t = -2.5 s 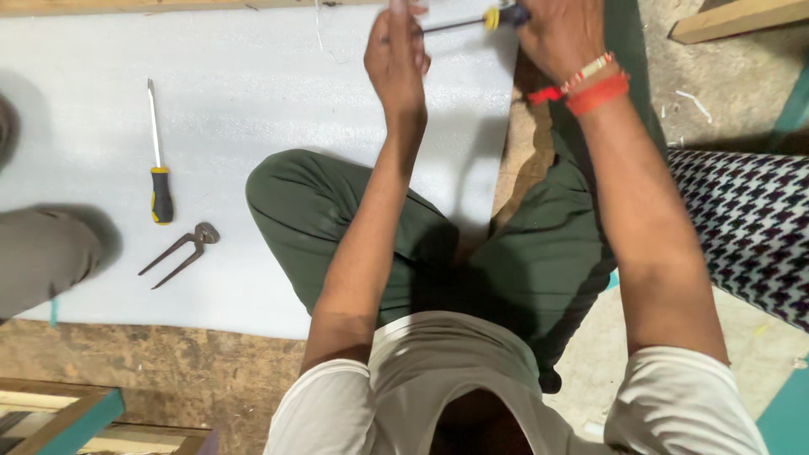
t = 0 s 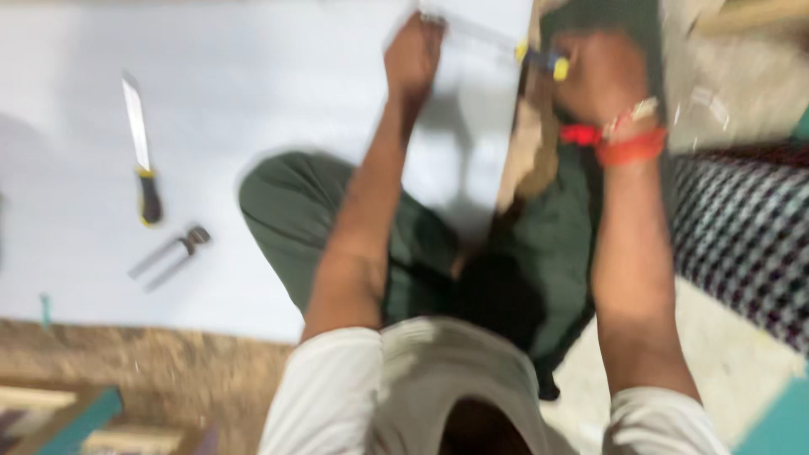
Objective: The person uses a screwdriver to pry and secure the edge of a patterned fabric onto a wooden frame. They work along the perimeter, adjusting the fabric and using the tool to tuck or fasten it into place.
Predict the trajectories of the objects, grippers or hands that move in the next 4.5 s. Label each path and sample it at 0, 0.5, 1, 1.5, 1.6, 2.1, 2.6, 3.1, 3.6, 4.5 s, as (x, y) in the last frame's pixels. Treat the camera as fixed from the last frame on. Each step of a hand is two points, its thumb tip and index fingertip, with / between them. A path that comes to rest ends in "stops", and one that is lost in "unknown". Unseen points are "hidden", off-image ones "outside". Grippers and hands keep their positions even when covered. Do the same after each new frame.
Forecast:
black and yellow screwdriver with dark shaft: (522, 52) (485, 86) (495, 91) (486, 77) (485, 80) (474, 97) (440, 94) (447, 90) stops
right hand: (544, 74)/(560, 65) (500, 112)/(511, 91) (500, 125)/(503, 107) (495, 113)/(501, 101) (494, 114)/(501, 103) (487, 131)/(500, 112) (451, 120)/(466, 108) (451, 116)/(471, 97) (451, 120)/(471, 100) (454, 114)/(470, 96)

